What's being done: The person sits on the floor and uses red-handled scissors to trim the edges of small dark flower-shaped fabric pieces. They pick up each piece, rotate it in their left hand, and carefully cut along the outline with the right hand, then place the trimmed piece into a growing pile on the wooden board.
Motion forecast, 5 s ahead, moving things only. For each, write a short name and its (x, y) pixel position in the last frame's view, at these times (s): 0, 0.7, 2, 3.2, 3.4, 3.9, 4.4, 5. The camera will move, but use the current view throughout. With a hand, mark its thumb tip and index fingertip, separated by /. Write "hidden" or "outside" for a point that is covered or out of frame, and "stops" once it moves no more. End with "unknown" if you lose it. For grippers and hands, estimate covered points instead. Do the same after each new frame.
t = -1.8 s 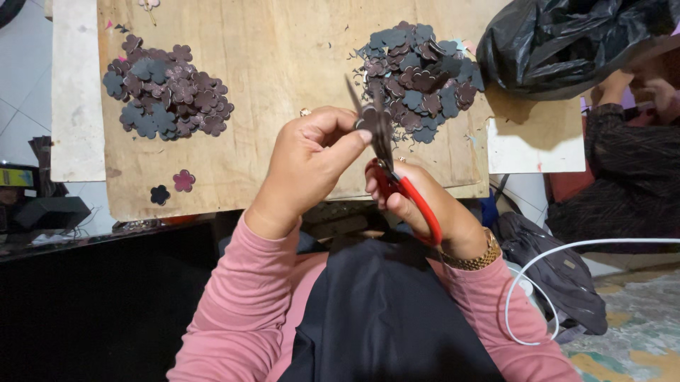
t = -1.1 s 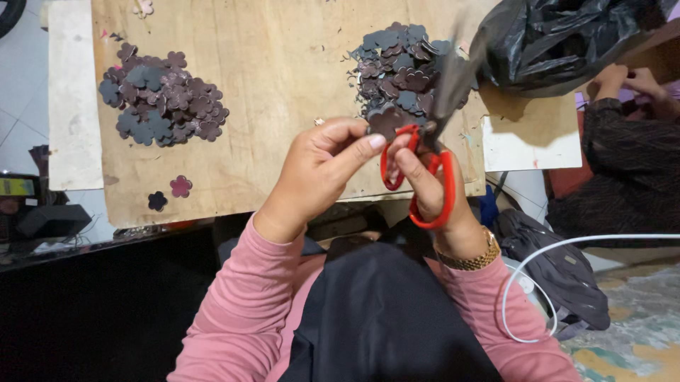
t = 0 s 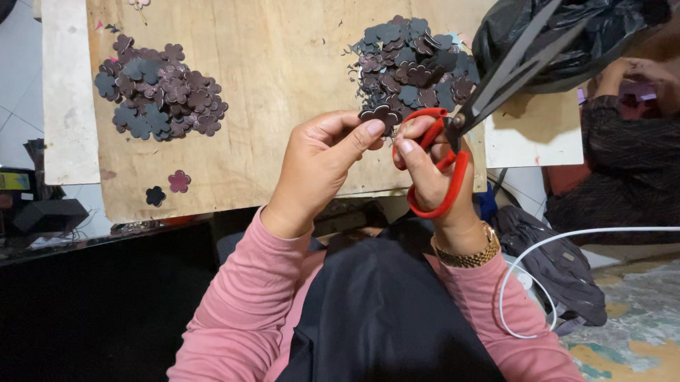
red-handled scissors: (457, 124) (455, 125) (391, 159) (395, 151) (434, 131) (461, 129) (460, 127) (389, 160)
dark brown flower-shaped fabric piece: (378, 119) (391, 132) (369, 110) (374, 119) (383, 131) (390, 143) (381, 131) (366, 117)
left hand: (375, 129)/(380, 133) (384, 137)/(393, 140) (366, 123)/(361, 112) (370, 127)/(366, 117) (375, 136)/(373, 126) (383, 146)/(390, 147) (378, 137)/(381, 130) (366, 127)/(363, 116)
right hand: (406, 144)/(409, 137) (410, 145)/(396, 146) (374, 195)/(365, 161) (405, 181)/(369, 171) (408, 154)/(383, 148) (414, 155)/(402, 149) (417, 147)/(410, 152) (365, 197)/(364, 164)

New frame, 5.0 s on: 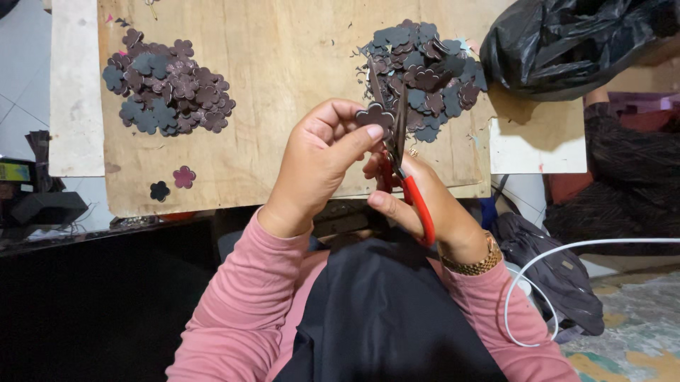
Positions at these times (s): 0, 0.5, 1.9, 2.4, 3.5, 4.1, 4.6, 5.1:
dark brown flower-shaped fabric piece: (374, 119) (377, 130) (391, 141) (389, 139) (377, 138) (373, 133) (364, 123) (362, 115)
left hand: (373, 129)/(371, 118) (378, 140)/(376, 127) (388, 144)/(385, 140) (387, 142)/(380, 137) (376, 132)/(376, 133) (375, 135)/(371, 125) (368, 131)/(369, 118) (363, 117)/(360, 105)
right hand: (369, 199)/(369, 165) (372, 195)/(370, 170) (394, 205)/(371, 175) (402, 193)/(376, 181) (383, 199)/(365, 174) (388, 189)/(364, 173) (390, 187)/(364, 166) (379, 192)/(361, 171)

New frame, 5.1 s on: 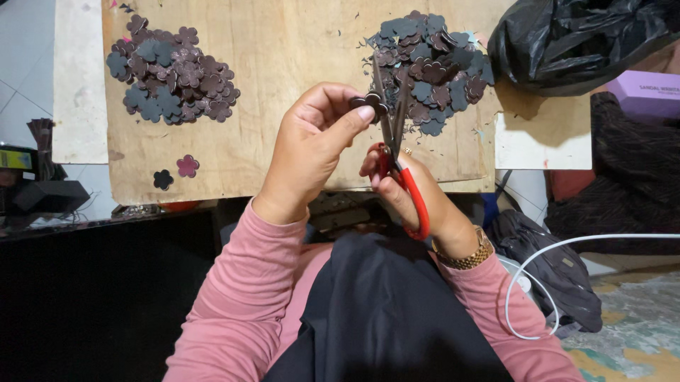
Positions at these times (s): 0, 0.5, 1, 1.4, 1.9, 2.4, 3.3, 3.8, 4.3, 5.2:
dark brown flower-shaped fabric piece: (368, 106) (378, 108) (385, 108) (382, 108) (375, 108) (375, 105) (388, 105) (366, 113) (370, 123) (371, 120)
left hand: (369, 109)/(366, 96) (370, 122)/(358, 85) (376, 123)/(359, 91) (376, 120)/(355, 94) (370, 119)/(347, 92) (369, 117)/(351, 91) (379, 124)/(381, 132) (357, 123)/(356, 128) (363, 131)/(357, 133) (362, 128)/(359, 133)
right hand: (383, 184)/(365, 163) (379, 194)/(365, 172) (386, 186)/(363, 167) (391, 183)/(363, 159) (390, 184)/(367, 171) (392, 178)/(372, 181) (404, 177)/(373, 179) (396, 195)/(366, 183) (390, 199)/(365, 183) (400, 193)/(375, 194)

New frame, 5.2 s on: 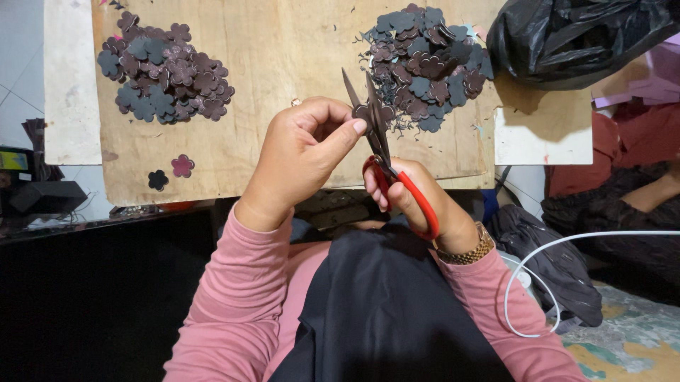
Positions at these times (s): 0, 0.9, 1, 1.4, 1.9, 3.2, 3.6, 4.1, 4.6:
red-handled scissors: (386, 164) (417, 136) (441, 129) (441, 123) (426, 121) (404, 117) (407, 118) (415, 118) (416, 119)
dark brown flower-shaped fabric piece: (368, 117) (375, 99) (384, 108) (399, 127) (368, 106) (332, 121) (334, 124) (341, 127) (343, 127)
left hand: (359, 125)/(356, 130) (363, 117)/(365, 117) (372, 124)/(374, 122) (385, 137)/(385, 138) (357, 114)/(356, 114) (341, 124)/(332, 114) (341, 126)/(333, 122) (348, 130)/(340, 126) (349, 130)/(342, 127)
right hand: (398, 190)/(373, 191) (396, 159)/(386, 160) (402, 149)/(394, 146) (401, 138)/(390, 141) (393, 141)/(389, 134) (374, 127)/(368, 139) (377, 127)/(368, 140) (382, 124)/(373, 137) (383, 124)/(376, 136)

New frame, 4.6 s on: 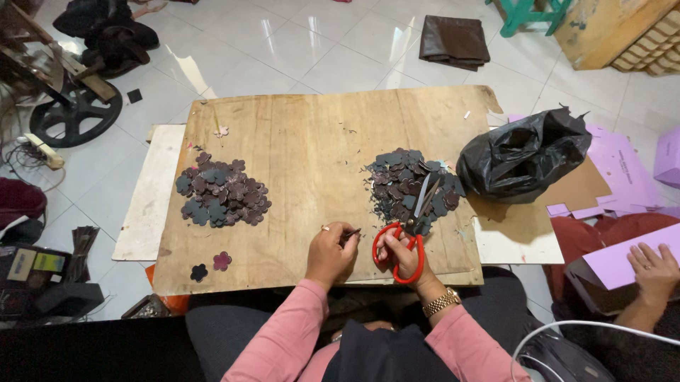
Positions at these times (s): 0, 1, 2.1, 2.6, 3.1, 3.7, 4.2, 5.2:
red-handled scissors: (412, 226) (417, 225) (437, 179) (437, 202) (393, 240) (389, 243) (383, 242) (379, 242)
dark brown flower-shaped fabric piece: (352, 232) (369, 175) (378, 207) (368, 210) (373, 218) (377, 223) (374, 222) (368, 221)
left hand: (357, 235)/(351, 233) (366, 181)/(365, 170) (344, 212)/(354, 186) (358, 209)/(361, 199) (366, 214)/(365, 206) (371, 221)/(368, 216) (369, 216)/(364, 215) (361, 218)/(357, 213)
right hand: (385, 230)/(380, 240) (390, 230)/(384, 238) (386, 203)/(396, 195) (392, 223)/(399, 230) (381, 271)/(365, 248) (372, 275)/(368, 251) (373, 263)/(364, 256) (380, 260)/(368, 265)

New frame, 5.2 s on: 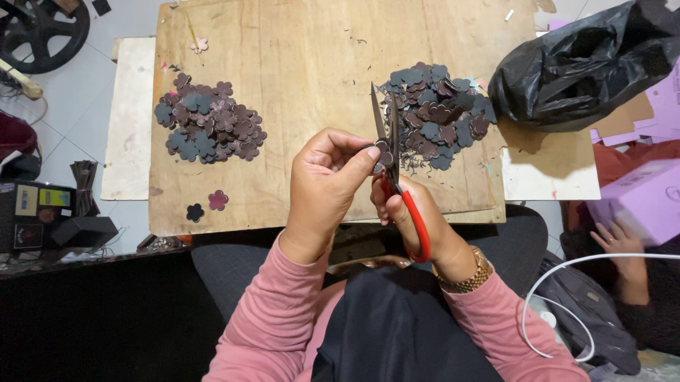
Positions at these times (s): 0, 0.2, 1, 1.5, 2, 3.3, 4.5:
dark brown flower-shaped fabric piece: (379, 156) (377, 153) (362, 149) (361, 149) (357, 144) (371, 145) (365, 142)
left hand: (372, 152)/(367, 146) (370, 150)/(365, 144) (365, 147)/(351, 118) (363, 148)/(346, 116) (358, 142)/(340, 111) (373, 149)/(363, 126) (364, 146)/(349, 116)

